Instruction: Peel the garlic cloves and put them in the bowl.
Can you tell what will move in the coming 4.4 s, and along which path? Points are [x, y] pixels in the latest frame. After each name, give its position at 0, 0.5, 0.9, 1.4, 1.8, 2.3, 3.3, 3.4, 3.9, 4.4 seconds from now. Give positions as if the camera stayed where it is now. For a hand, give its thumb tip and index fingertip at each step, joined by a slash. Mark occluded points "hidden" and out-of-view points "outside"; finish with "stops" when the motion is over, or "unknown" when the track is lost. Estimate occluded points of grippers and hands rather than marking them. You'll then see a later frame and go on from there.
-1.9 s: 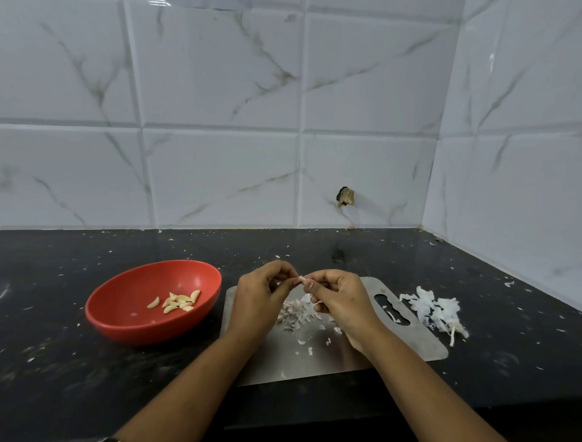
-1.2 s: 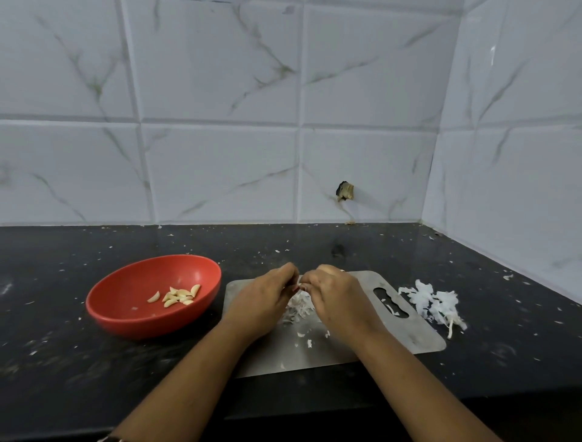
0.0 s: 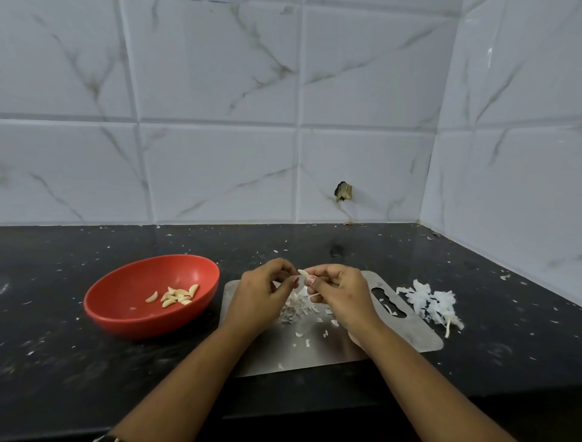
left hand: [295, 277]/[297, 277] [294, 276]/[291, 294] [291, 272]/[293, 289] [291, 273]/[291, 294] [294, 270]/[292, 288] [293, 277]/[293, 294] [294, 280]/[298, 285] [295, 279]/[289, 285] [290, 281]/[295, 285] [294, 281]/[298, 285]
right hand: [309, 276]/[303, 271] [299, 283]/[293, 284] [300, 277]/[297, 285] [301, 283]/[295, 286] [304, 278]/[302, 284] [307, 282]/[304, 288] [314, 289]/[307, 286] [322, 307]/[310, 297] [311, 284]/[306, 290] [308, 293]/[310, 295]

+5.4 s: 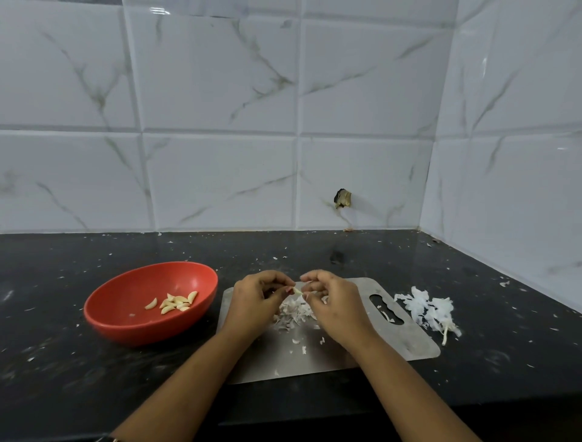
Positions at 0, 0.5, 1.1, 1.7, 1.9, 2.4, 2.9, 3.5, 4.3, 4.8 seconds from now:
slender garlic clove: [297, 291] [299, 289] [298, 285] [295, 286] [306, 278] [303, 280] [291, 280] [151, 295] [145, 312] [145, 312]
left hand: [289, 289]/[295, 287] [295, 289]/[297, 285] [297, 289]/[299, 283] [290, 287]/[291, 287] [296, 290]/[297, 291] [296, 284]/[300, 275] [291, 283]/[291, 281] [148, 293]/[144, 289] [293, 283]/[300, 280] [314, 292]/[315, 282]
right hand: [305, 290]/[298, 280] [300, 289]/[295, 285] [304, 287]/[299, 285] [295, 292]/[294, 289] [310, 283]/[308, 282] [310, 282]/[302, 279] [316, 280]/[313, 277] [312, 291]/[303, 292] [337, 294]/[321, 290] [321, 285]/[314, 282]

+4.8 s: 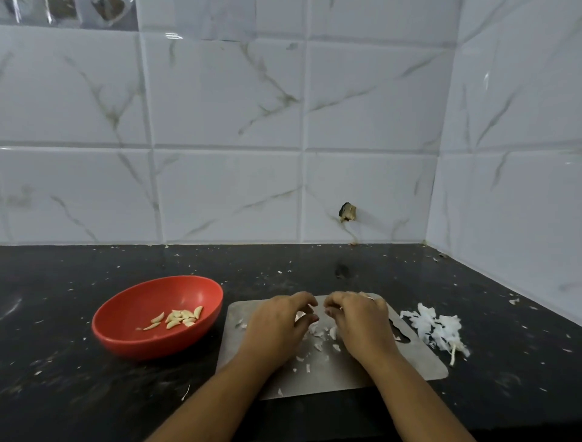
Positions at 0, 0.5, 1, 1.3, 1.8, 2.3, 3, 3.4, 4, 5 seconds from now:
left hand: [318, 308]/[319, 298] [318, 311]/[317, 304] [309, 302]/[308, 300] [304, 305]/[305, 303] [306, 305]/[307, 305] [307, 303]/[313, 298] [299, 303]/[301, 320] [295, 303]/[300, 319] [299, 295]/[304, 317] [300, 297]/[293, 325]
right hand: [325, 301]/[319, 298] [328, 302]/[319, 299] [308, 303]/[308, 298] [307, 304]/[308, 300] [307, 305]/[309, 303] [312, 301]/[311, 296] [306, 306]/[303, 310] [309, 316]/[296, 313] [298, 310]/[294, 309] [304, 307]/[300, 320]

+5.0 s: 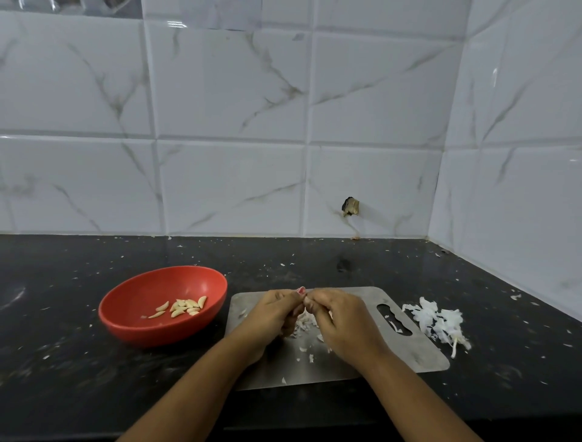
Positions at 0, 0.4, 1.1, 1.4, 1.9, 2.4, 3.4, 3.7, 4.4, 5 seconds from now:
left hand: [304, 288]/[296, 315] [305, 295]/[312, 294] [304, 294]/[308, 298] [302, 296]/[305, 301] [308, 296]/[311, 290] [304, 292]/[313, 289] [305, 295]/[307, 297] [304, 291]/[308, 296] stops
right hand: [307, 298]/[304, 310] [314, 289]/[310, 307] [309, 291]/[309, 311] [315, 291]/[317, 312] [319, 293]/[317, 313] [313, 288]/[303, 306] [304, 302]/[307, 310] [308, 295]/[309, 302] [314, 291]/[308, 291] [308, 296]/[308, 296]

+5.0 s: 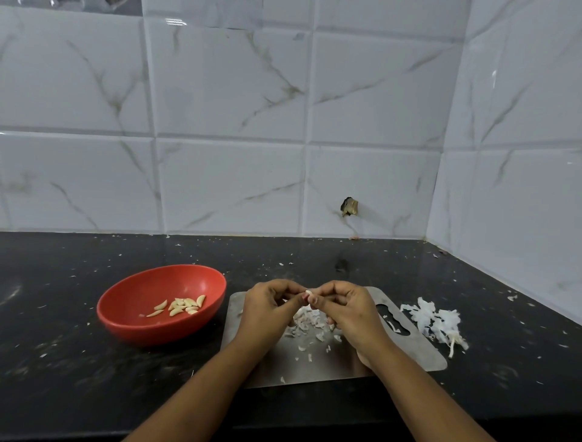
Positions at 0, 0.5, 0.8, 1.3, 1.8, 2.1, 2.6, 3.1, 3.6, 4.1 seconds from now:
left hand: [308, 293]/[310, 294] [307, 298]/[306, 300] [309, 298]/[306, 301] [303, 296]/[306, 300] [306, 294]/[308, 298] [306, 297]/[309, 301] [307, 295]/[312, 300] [306, 291]/[302, 308] [298, 294]/[297, 312] [299, 291]/[302, 296]
right hand: [307, 295]/[307, 296] [304, 300]/[308, 304] [305, 298]/[308, 303] [306, 293]/[306, 300] [306, 297]/[304, 293] [312, 294]/[305, 295] [306, 298]/[306, 295] [305, 295]/[306, 307] [301, 303]/[303, 312] [307, 296]/[305, 298]

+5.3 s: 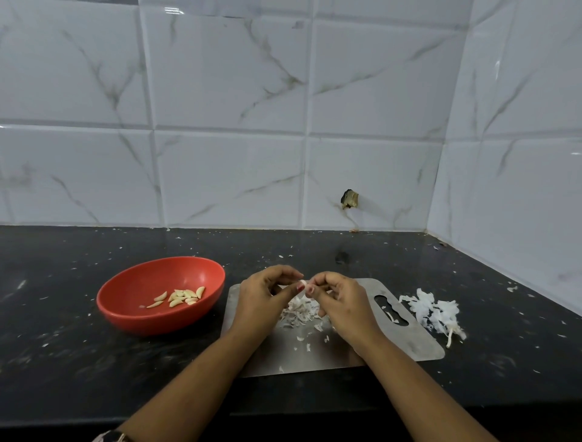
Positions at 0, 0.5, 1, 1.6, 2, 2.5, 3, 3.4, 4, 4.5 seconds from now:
small garlic clove: [305, 283] [304, 286] [308, 286] [308, 285] [303, 282] [304, 289] [307, 286] [305, 284] [283, 266] [172, 282]
left hand: [301, 286]/[303, 278] [307, 289]/[304, 285] [306, 285]/[307, 287] [303, 285]/[308, 285] [297, 281]/[299, 279] [300, 288]/[306, 277] [305, 290]/[315, 279] [303, 287]/[305, 284] [285, 267]/[288, 263] [164, 286]/[171, 281]
right hand: [307, 285]/[305, 289] [308, 282]/[306, 291] [313, 282]/[312, 290] [314, 281]/[311, 289] [310, 292]/[314, 293] [303, 292]/[301, 286] [304, 287]/[309, 290] [303, 286]/[306, 291] [319, 285]/[317, 288] [314, 293]/[310, 295]

